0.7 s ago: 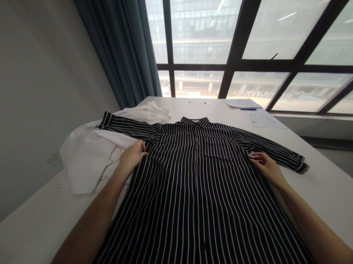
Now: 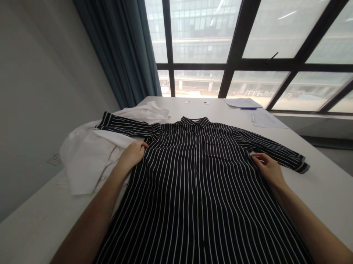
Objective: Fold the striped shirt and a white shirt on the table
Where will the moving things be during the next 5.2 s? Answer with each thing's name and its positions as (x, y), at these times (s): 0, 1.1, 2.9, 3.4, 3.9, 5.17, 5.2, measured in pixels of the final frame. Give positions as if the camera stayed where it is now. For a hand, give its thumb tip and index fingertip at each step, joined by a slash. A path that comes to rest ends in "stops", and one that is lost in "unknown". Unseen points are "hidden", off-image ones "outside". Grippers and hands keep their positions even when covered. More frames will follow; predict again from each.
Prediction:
left hand: (143, 146)/(148, 147) (181, 180)/(186, 166) unknown
right hand: (252, 157)/(251, 157) (227, 180)/(222, 166) unknown

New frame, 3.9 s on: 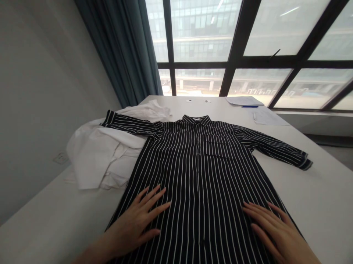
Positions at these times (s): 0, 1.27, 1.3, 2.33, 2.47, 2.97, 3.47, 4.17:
left hand: (157, 223)/(171, 203) (179, 143)/(180, 137) (179, 141)/(180, 136) (173, 128)/(172, 124) (173, 128)/(169, 124) (193, 132)/(191, 127) (193, 132)/(191, 127) (186, 126)/(188, 125)
right hand: (251, 228)/(239, 207) (220, 146)/(220, 142) (220, 145)/(220, 142) (213, 128)/(213, 125) (215, 127)/(216, 124) (203, 120)/(206, 116) (203, 119)/(205, 117) (209, 128)/(205, 126)

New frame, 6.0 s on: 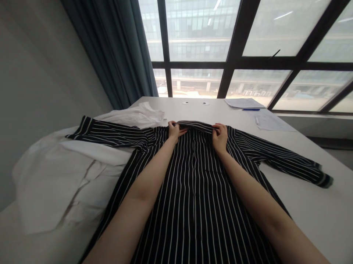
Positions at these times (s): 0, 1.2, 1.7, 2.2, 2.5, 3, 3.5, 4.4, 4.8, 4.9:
black shirt with white stripes: (194, 194) (194, 193) (194, 194) (194, 194) (194, 194) (195, 193) (194, 194) (193, 198) (194, 200) (194, 202)
left hand: (180, 126)/(177, 121) (186, 140)/(188, 134) (185, 137)/(189, 132) (186, 140)/(190, 134) (184, 137)/(188, 133) (179, 135)/(178, 131) (197, 142)/(197, 136) (201, 146)/(200, 137) stops
right hand: (215, 131)/(211, 127) (201, 140)/(199, 134) (208, 138)/(202, 137) (204, 139)/(201, 134) (204, 138)/(204, 133) (213, 134)/(211, 131) (209, 136)/(207, 136) (295, 149)/(302, 147) (306, 155)/(308, 154) (311, 149)/(316, 148)

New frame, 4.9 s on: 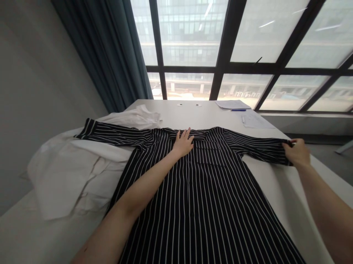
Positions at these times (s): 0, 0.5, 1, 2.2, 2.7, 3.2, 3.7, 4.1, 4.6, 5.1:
left hand: (193, 144)/(194, 136) (185, 146)/(191, 148) (194, 160)/(195, 158) (204, 178)/(210, 176) (206, 180)/(208, 171) (206, 182)/(209, 173) (206, 182)/(209, 175) (205, 182)/(209, 174) (204, 177)/(206, 167) (204, 177)/(206, 167)
right hand: (282, 141)/(287, 140) (229, 138)/(224, 131) (233, 157)/(228, 152) (238, 159)/(230, 156) (233, 160)/(225, 159) (216, 159)/(206, 155) (212, 146)/(209, 140) (215, 137)/(215, 133) (205, 147)/(203, 142) (213, 140)/(212, 136)

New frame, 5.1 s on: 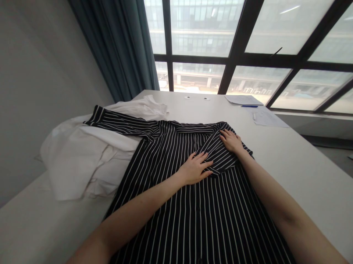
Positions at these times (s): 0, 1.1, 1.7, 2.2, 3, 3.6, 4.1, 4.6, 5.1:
left hand: (212, 173)/(214, 162) (205, 162)/(206, 157) (111, 121)/(95, 114) (112, 106)/(112, 100) (154, 140)/(159, 134) (149, 141)/(157, 136) (141, 142)/(155, 138) (162, 135)/(167, 134) (174, 148)/(171, 136)
right hand: (221, 135)/(220, 131) (213, 137)/(209, 134) (214, 140)/(212, 137) (213, 140)/(209, 136) (184, 152)/(184, 138) (178, 139)/(176, 138) (194, 141)/(195, 140) (199, 150)/(198, 148) (200, 151)/(197, 149)

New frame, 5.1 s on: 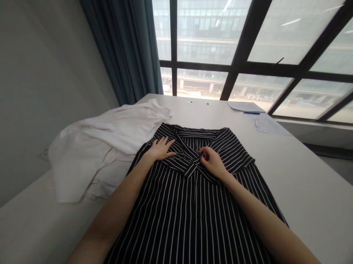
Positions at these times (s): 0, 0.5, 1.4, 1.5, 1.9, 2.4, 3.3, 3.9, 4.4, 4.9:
left hand: (176, 152)/(174, 140) (177, 145)/(175, 137) (175, 139)/(168, 131) (175, 139)/(168, 131) (174, 138)/(169, 130) (198, 165)/(194, 160) (200, 167)/(195, 164) (193, 166)/(194, 164) (195, 164)/(198, 165) (197, 166)/(200, 160)
right hand: (202, 156)/(199, 154) (193, 163)/(188, 155) (198, 157)/(192, 150) (204, 151)/(199, 145) (212, 151)/(210, 146) (212, 151)/(208, 147) (204, 153)/(201, 151) stops

